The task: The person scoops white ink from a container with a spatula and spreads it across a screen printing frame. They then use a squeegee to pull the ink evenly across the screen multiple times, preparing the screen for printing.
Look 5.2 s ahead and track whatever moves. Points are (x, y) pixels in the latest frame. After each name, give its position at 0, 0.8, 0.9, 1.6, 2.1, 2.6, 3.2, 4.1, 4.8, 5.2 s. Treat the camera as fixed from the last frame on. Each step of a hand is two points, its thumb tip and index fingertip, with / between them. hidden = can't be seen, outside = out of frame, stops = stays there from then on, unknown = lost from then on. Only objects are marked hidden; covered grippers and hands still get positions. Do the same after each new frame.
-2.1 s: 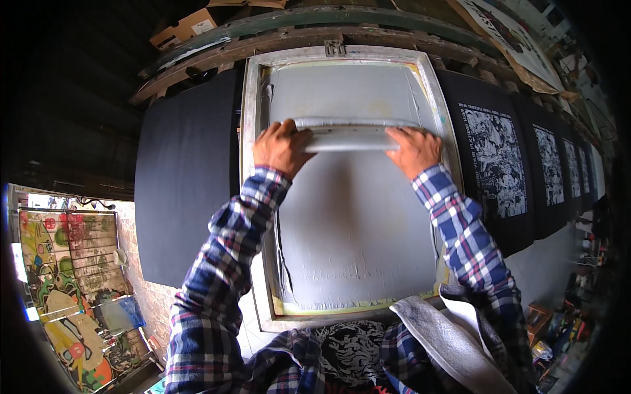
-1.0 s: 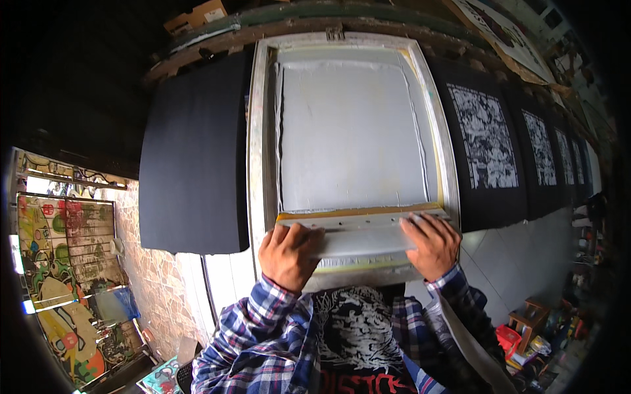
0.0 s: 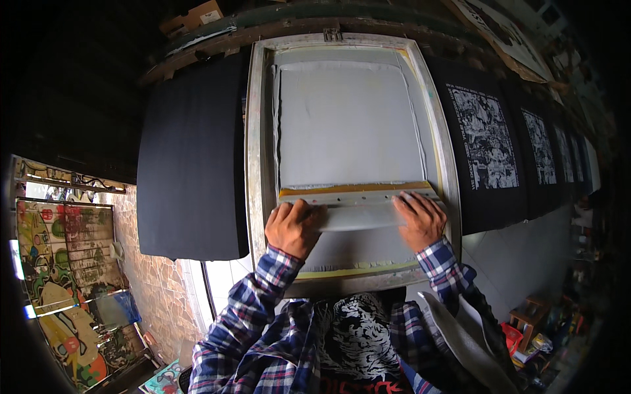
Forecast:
aluminium squeegee with yellow blade: (357, 208) (342, 57) (341, 48) (343, 76) (361, 226) (366, 195) (337, 52) (341, 92) (350, 106) (331, 31)
left hand: (313, 224)/(323, 208) (316, 60)/(307, 47) (315, 53)/(304, 39) (318, 83)/(310, 73) (313, 242)/(321, 225) (330, 207)/(319, 189) (316, 59)/(302, 48) (321, 99)/(301, 94) (321, 113)/(314, 103) (313, 34)/(302, 30)
right hand: (405, 216)/(397, 196) (374, 61)/(378, 43) (373, 57)/(375, 40) (376, 87)/(375, 73) (405, 239)/(398, 218) (410, 205)/(412, 184) (364, 60)/(368, 46) (370, 97)/(376, 86) (389, 112)/(385, 98) (357, 36)/(360, 27)

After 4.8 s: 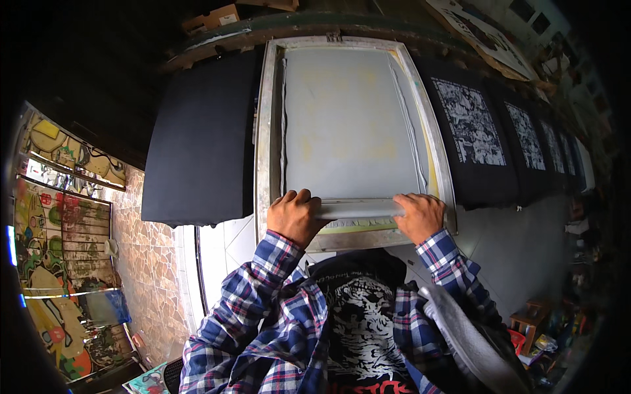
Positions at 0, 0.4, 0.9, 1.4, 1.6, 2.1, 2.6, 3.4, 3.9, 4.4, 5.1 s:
aluminium squeegee with yellow blade: (357, 209) (347, 88) (330, 57) (339, 88) (343, 118) (353, 204) (355, 235) (359, 230) (308, 270) (192, 271) (191, 248)
metal screen printing frame: (349, 132) (349, 132) (349, 132) (349, 132) (349, 132) (349, 132) (349, 132) (346, 136) (295, 143) (185, 181) (188, 165)
left hand: (323, 217)/(316, 206) (325, 92)/(310, 83) (314, 63)/(299, 56) (317, 94)/(301, 86) (321, 125)/(302, 116) (323, 216)/(308, 205) (332, 266)/(319, 239) (242, 216)/(254, 232) (190, 249)/(210, 260) (143, 263)/(128, 249) (140, 236)/(137, 226)
right hand: (399, 215)/(398, 198) (378, 98)/(383, 85) (354, 68)/(364, 58) (367, 97)/(373, 89) (374, 130)/(381, 120) (388, 211)/(393, 197) (376, 260)/(392, 228) (461, 194)/(458, 205) (445, 234)/(439, 239) (258, 253)/(277, 265) (256, 230)/(284, 243)

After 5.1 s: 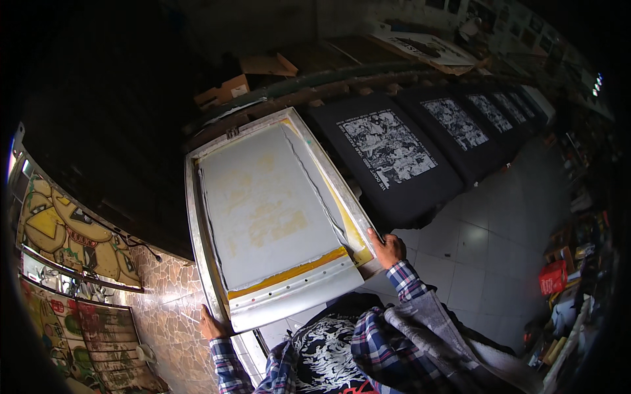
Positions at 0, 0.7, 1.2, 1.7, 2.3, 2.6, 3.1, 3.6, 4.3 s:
aluminium squeegee with yellow blade: (294, 290) (299, 287) (299, 288) (301, 292) (303, 294) (303, 292) (297, 284) (283, 253) (300, 293)
left hand: (207, 313)/(200, 302) (215, 311)/(208, 302) (214, 313)/(206, 303) (208, 306)/(220, 315) (207, 310)/(219, 322) (207, 304)/(220, 312) (214, 305)/(202, 300) (240, 309)/(226, 301) (272, 327)/(253, 305)
right hand: (367, 230)/(380, 241) (375, 229)/(385, 243) (377, 228)/(387, 244) (377, 234)/(382, 247) (380, 235)/(383, 245) (376, 233)/(391, 235) (329, 286)/(311, 277) (303, 252)/(295, 235) (331, 285)/(315, 279)

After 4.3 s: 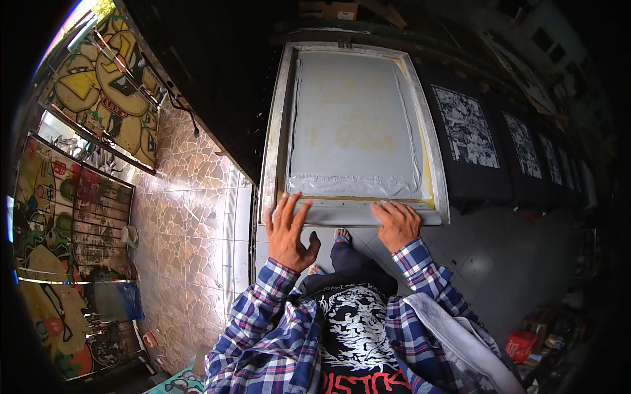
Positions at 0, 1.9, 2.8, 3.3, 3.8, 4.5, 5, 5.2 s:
aluminium squeegee with yellow blade: (353, 212) (347, 71) (348, 59) (342, 69) (341, 93) (333, 41) (329, 32) (329, 34)
left hand: (312, 234)/(310, 200) (319, 72)/(316, 63) (329, 61)/(312, 55) (324, 74)/(305, 70) (317, 99)/(308, 90) (316, 45)/(303, 41) (315, 34)/(303, 31) (316, 37)/(303, 34)
right hand: (386, 216)/(374, 204) (381, 82)/(379, 71) (373, 67)/(379, 55) (369, 75)/(373, 68) (381, 97)/(375, 92) (359, 46)/(361, 39) (350, 38)/(353, 30) (351, 39)/(353, 31)

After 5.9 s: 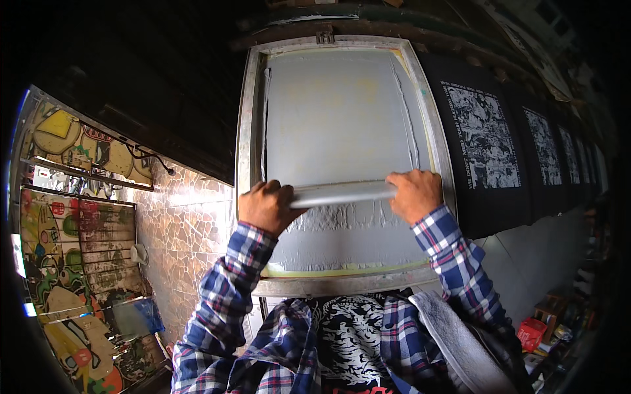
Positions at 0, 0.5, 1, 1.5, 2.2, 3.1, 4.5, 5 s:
aluminium squeegee with yellow blade: (341, 194) (346, 251) (358, 249) (340, 232) (343, 236) (459, 342) (574, 276) (588, 266)
metal screen printing frame: (341, 155) (341, 155) (341, 155) (352, 149) (344, 143) (515, 297) (592, 263) (601, 254)
left hand: (307, 206)/(287, 197) (310, 270)/(297, 250) (296, 268)/(280, 245) (237, 203)/(238, 207) (228, 201)/(235, 201) (467, 277)/(446, 271) (585, 227)/(578, 228) (596, 229)/(591, 232)
right hand: (396, 193)/(392, 184) (376, 267)/(394, 240) (385, 270)/(403, 240) (437, 210)/(441, 212) (451, 206)/(448, 216) (498, 368)/(492, 364) (570, 322)/(561, 325) (585, 304)/(579, 308)

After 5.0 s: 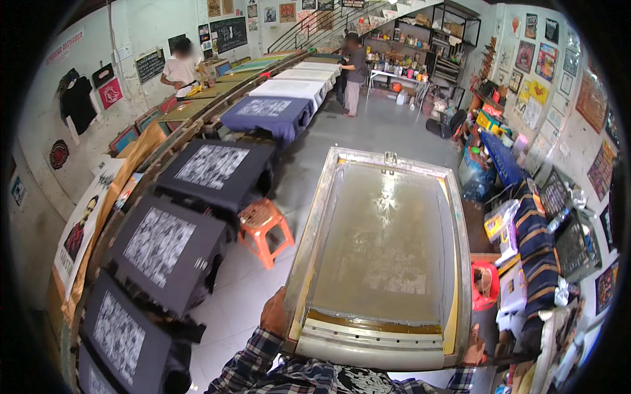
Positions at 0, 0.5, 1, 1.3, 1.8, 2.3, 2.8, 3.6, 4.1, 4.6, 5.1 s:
aluminium squeegee with yellow blade: (371, 341) (391, 202) (391, 137) (387, 116) (389, 98) (379, 87) (359, 79) (334, 82) (333, 83) (332, 85) (332, 89)
metal screen printing frame: (383, 251) (394, 137) (386, 98) (381, 85) (384, 75) (365, 69) (339, 67) (315, 71) (312, 72) (311, 75) (311, 79)
left hand: (281, 288)/(294, 293) (331, 166)/(331, 172) (342, 119)/(343, 127) (345, 102)/(348, 109) (358, 84)/(358, 90) (350, 83)/(350, 89) (336, 83)/(337, 87) (318, 88)/(319, 95) (317, 89)/(317, 94) (317, 90)/(318, 96) (315, 97)/(318, 102)
right hand: (476, 326)/(468, 346) (469, 205)/(462, 223) (444, 136)/(443, 149) (433, 115)/(434, 127) (426, 101)/(427, 109) (404, 80)/(407, 85) (369, 68)/(372, 72) (334, 71)/(336, 75) (334, 72)/(335, 76) stops

